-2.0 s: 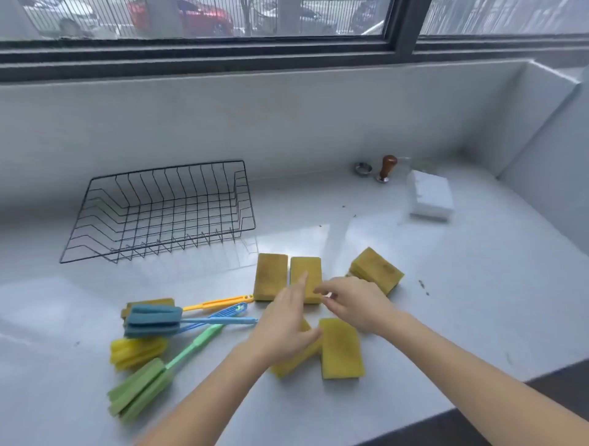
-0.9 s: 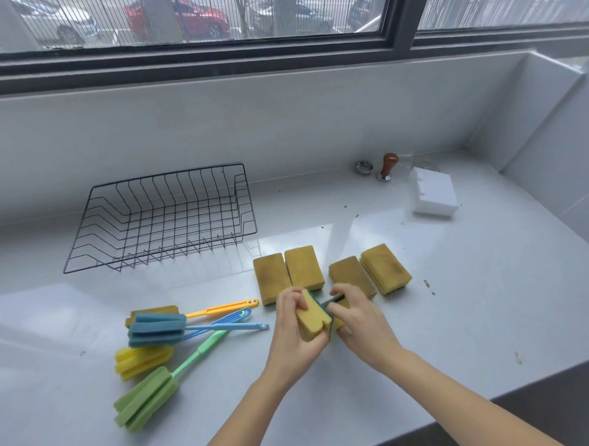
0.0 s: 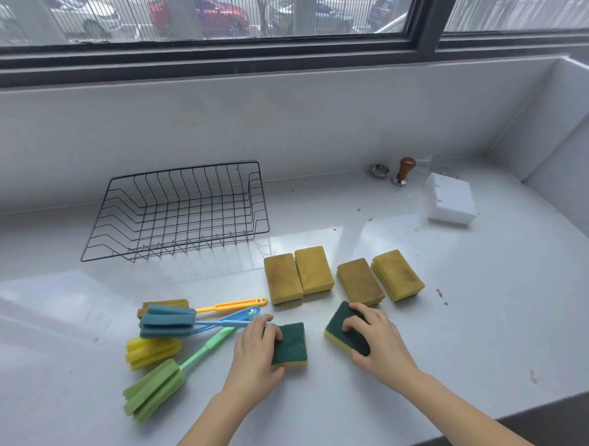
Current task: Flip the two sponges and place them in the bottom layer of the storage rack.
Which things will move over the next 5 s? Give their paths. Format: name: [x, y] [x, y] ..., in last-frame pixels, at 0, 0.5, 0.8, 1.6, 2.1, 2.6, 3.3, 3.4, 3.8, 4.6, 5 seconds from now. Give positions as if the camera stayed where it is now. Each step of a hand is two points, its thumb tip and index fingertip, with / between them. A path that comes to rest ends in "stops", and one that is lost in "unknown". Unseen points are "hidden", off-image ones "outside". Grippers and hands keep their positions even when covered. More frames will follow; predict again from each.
yellow and green sponge: [285, 345] [279, 355] [253, 340] [147, 218] [153, 202] [155, 203] [149, 207] stops
yellow and green sponge: [350, 330] [321, 347] [300, 332] [186, 211] [184, 199] [182, 201] [189, 202] stops
left hand: [281, 363]/[281, 337] [275, 372]/[283, 348] [244, 358]/[256, 336] [146, 236]/[156, 211] [149, 210]/[159, 195] [154, 214]/[163, 197] [175, 228]/[170, 201] [169, 221]/[166, 197] [142, 212]/[130, 178] [261, 304]/[263, 273] [288, 306]/[285, 271]
right hand: [352, 350]/[344, 331] [340, 360]/[317, 345] [317, 346]/[296, 334] [204, 223]/[180, 217] [190, 208]/[171, 202] [190, 206]/[172, 199] [188, 229]/[183, 202] [184, 224]/[183, 200] [170, 215]/[173, 191] [316, 293]/[310, 261] [320, 302]/[311, 273]

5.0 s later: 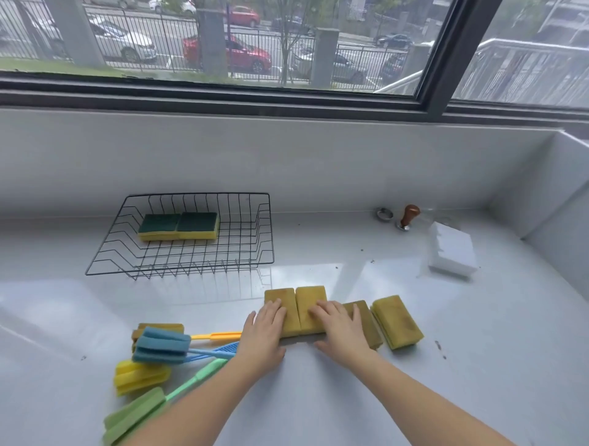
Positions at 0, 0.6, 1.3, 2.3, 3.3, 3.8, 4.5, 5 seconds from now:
yellow and green sponge: [282, 311] [283, 322] [279, 369] [281, 404] [206, 340] [164, 235] [211, 209] [238, 209]
yellow and green sponge: [312, 308] [311, 320] [334, 362] [326, 388] [259, 327] [217, 234] [234, 225] [236, 231]
left hand: [284, 342]/[284, 305] [274, 339]/[280, 320] [252, 375]/[262, 359] [289, 424]/[284, 376] [208, 357]/[210, 324] [159, 250]/[166, 224] [209, 216]/[213, 198] [238, 215]/[242, 197]
right hand: [316, 342]/[310, 309] [321, 327]/[314, 320] [362, 350]/[355, 335] [336, 400]/[330, 381] [272, 337]/[259, 320] [228, 247]/[218, 230] [239, 228]/[232, 214] [245, 215]/[251, 187]

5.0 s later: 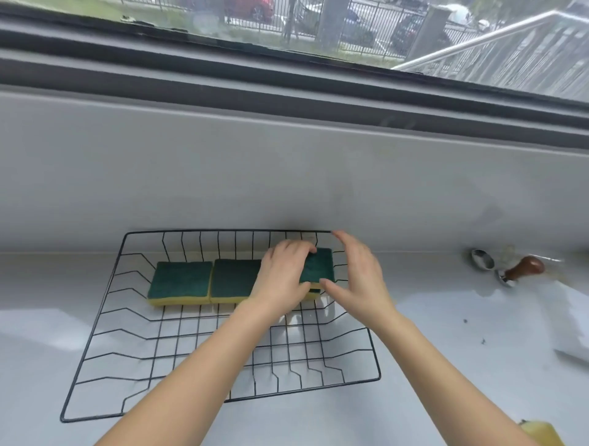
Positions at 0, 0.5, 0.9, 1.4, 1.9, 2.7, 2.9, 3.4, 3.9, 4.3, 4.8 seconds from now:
yellow and green sponge: [541, 435] [541, 435] [541, 435] [541, 435] [541, 435] outside outside outside outside outside outside
left hand: [309, 277]/[314, 247] [280, 296]/[286, 265] [292, 304]/[288, 254] [429, 440]/[431, 350] outside outside outside outside outside outside outside
right hand: [322, 280]/[332, 235] [320, 283]/[314, 264] [319, 291]/[317, 257] [441, 395]/[446, 339] outside/[582, 444] outside outside outside outside outside outside

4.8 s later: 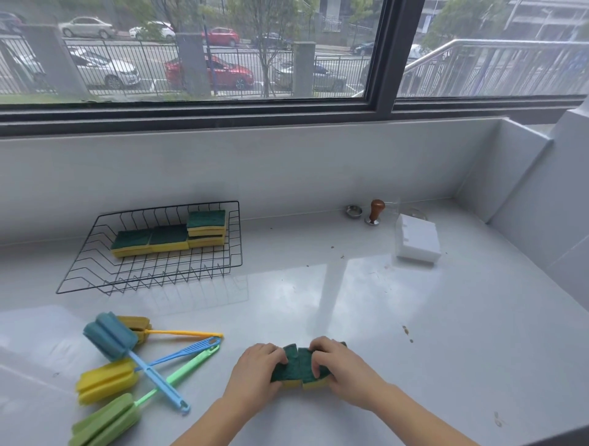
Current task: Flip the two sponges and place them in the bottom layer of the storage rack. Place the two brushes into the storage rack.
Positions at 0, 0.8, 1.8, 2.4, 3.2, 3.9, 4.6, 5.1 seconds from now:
yellow and green sponge: [283, 367] [282, 372] [135, 283] [141, 235] [133, 227] [137, 233] [127, 229] [127, 229]
yellow and green sponge: [319, 365] [314, 368] [159, 273] [161, 223] [164, 222] stops
left hand: [277, 374]/[286, 354] [276, 374]/[283, 360] [111, 290]/[119, 275] [128, 233]/[136, 224] [136, 239]/[141, 219] [154, 253]/[147, 225] [136, 237]/[118, 205] [130, 331]/[140, 313]
right hand: [333, 370]/[319, 371] [324, 368]/[316, 368] [161, 278]/[152, 271] [158, 229]/[153, 221] [183, 235]/[182, 215] [185, 233]/[184, 219] [164, 245]/[163, 226] [132, 348]/[139, 335]

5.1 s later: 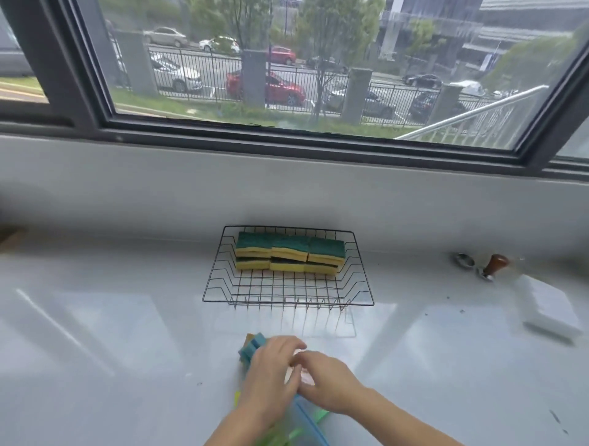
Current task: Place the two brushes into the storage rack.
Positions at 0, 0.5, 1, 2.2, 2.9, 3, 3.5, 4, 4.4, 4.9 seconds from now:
blue sponge brush: [281, 386] [286, 389] [295, 398] [291, 341] [278, 266] [278, 270] [280, 277] stops
green sponge brush: [290, 435] outside outside [287, 367] [273, 285] [274, 286] [274, 293] stops
brown sponge brush with orange handle: [282, 356] [282, 356] [282, 356] [282, 356] [282, 356] [282, 356] [282, 356] [282, 356] [282, 356] [306, 371]
left hand: [300, 363]/[308, 345] outside outside [290, 364]/[298, 355] [281, 275]/[288, 273] [275, 273]/[277, 280] [269, 275]/[278, 281] [275, 308]/[283, 304] [324, 413]/[342, 427] [322, 441]/[333, 445]
right hand: [292, 379]/[290, 363] outside/[319, 427] outside [322, 353]/[314, 364] [303, 278]/[293, 272] [304, 279]/[295, 273] [302, 284]/[292, 277] [314, 318]/[299, 311] [315, 376]/[312, 373] [344, 390]/[342, 390]

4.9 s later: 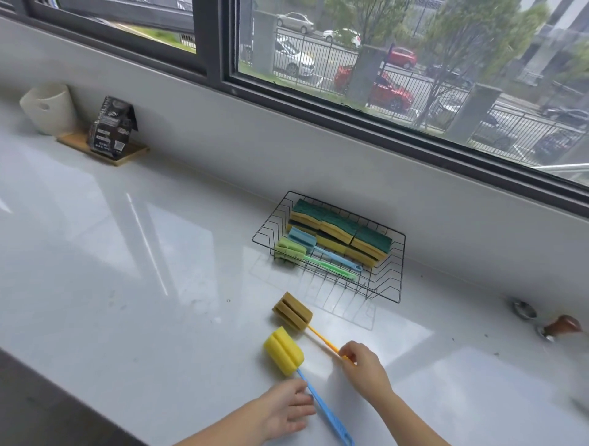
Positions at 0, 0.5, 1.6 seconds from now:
yellow sponge brush with blue handle: [301, 374] [304, 368] [314, 251]
brown sponge brush with orange handle: [314, 331] [318, 343] [335, 240]
left hand: [306, 385]/[314, 394] [308, 364]/[315, 372] [328, 250]/[328, 244]
right hand: [341, 360]/[339, 358] [342, 363]/[336, 356] [346, 251]/[336, 241]

